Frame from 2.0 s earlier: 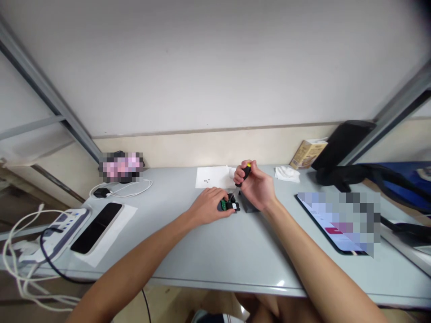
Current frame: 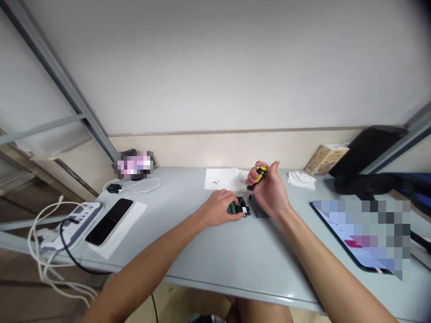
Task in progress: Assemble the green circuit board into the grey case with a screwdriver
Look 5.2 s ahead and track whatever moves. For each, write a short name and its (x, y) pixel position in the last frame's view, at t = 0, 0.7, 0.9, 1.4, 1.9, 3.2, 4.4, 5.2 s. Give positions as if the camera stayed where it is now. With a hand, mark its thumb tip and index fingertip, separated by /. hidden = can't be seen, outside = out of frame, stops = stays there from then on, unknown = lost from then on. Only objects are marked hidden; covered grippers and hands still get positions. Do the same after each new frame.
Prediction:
right hand: (271, 159)/(260, 169) (268, 161)/(258, 168) (263, 163)/(262, 169) (261, 164)/(262, 171) (261, 165)/(263, 173) (269, 160)/(258, 168) stops

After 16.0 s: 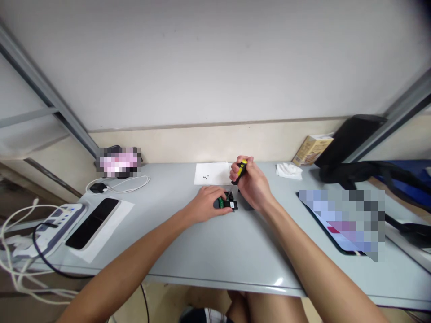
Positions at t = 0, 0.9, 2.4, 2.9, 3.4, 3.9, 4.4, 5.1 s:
right hand: (252, 154)/(241, 164) (253, 153)/(244, 163) (250, 155)/(246, 164) (256, 152)/(243, 162) (251, 155)/(240, 162) (244, 157)/(246, 163) (245, 158)/(243, 163) (248, 157)/(246, 164)

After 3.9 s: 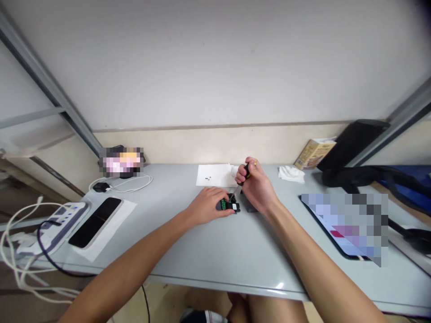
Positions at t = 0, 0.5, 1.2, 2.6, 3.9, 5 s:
right hand: (248, 159)/(249, 165) (249, 160)/(246, 165) (252, 159)/(249, 166) (254, 158)/(249, 166) (250, 160)/(246, 167) (251, 159)/(241, 160)

